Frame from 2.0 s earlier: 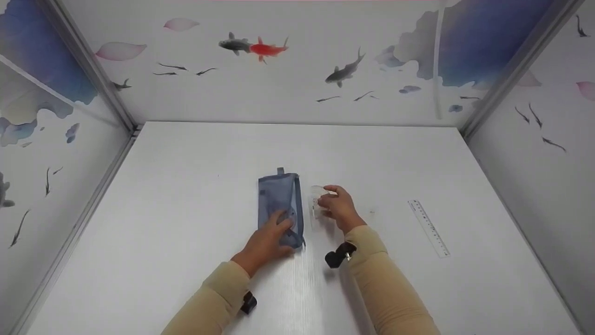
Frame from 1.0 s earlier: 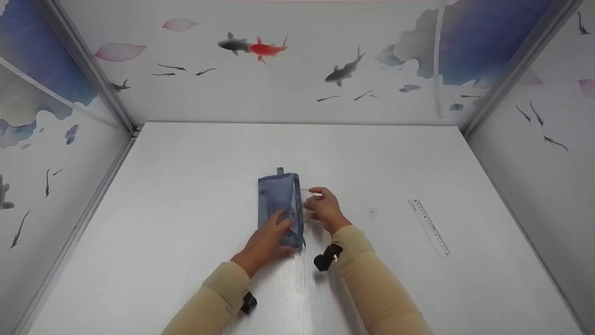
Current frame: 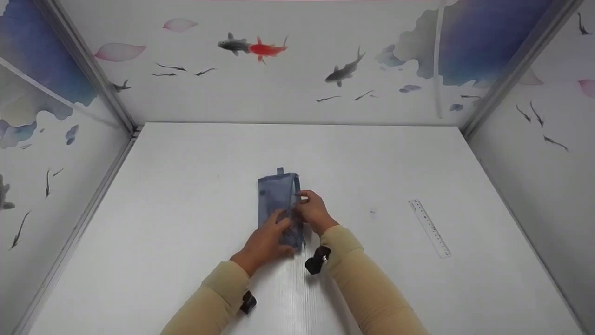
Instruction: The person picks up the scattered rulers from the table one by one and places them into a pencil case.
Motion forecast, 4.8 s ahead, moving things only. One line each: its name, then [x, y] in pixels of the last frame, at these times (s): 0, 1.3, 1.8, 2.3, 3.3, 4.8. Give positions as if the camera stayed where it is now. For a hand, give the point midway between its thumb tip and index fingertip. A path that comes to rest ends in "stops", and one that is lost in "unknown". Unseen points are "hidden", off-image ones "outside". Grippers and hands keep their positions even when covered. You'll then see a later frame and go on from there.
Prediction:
right hand: [300, 201] [298, 201] [302, 197] [312, 194] [327, 191] [349, 198]

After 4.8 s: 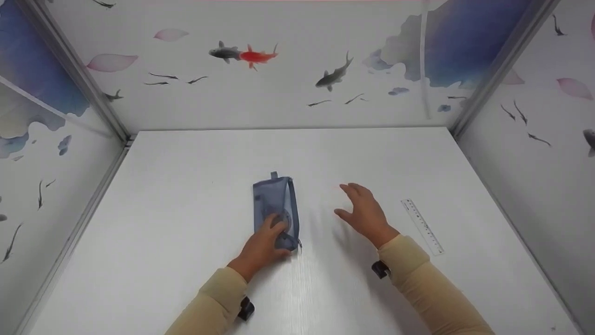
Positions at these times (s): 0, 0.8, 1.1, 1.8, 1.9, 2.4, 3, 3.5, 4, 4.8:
right hand: [342, 199] [367, 201] [378, 202] [397, 206] [399, 207] [410, 210] [418, 214] [422, 218] [426, 222] [428, 226]

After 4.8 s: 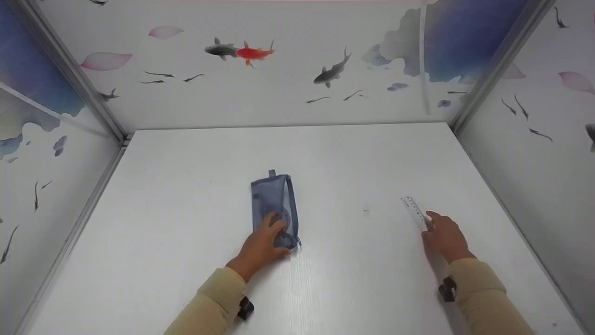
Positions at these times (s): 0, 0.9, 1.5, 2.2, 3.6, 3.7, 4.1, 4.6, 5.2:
clear straight ruler: [423, 223] [422, 222] [421, 222] [420, 221] [418, 219] [417, 218] [415, 215] [412, 212] [402, 204]
right hand: [428, 223] [432, 228] [431, 230] [431, 230] [426, 225] [426, 223] [424, 219] [420, 215] [410, 209]

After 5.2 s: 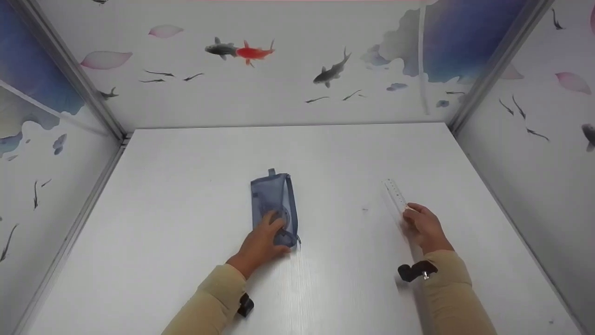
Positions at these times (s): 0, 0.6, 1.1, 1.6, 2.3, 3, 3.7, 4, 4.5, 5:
clear straight ruler: [401, 203] [386, 200] [372, 196] [355, 195] [335, 196] [317, 197] [301, 199] [297, 201] hidden hidden
right hand: [408, 208] [394, 206] [381, 202] [364, 201] [345, 201] [327, 202] [311, 206] [306, 206] [301, 204] [296, 202]

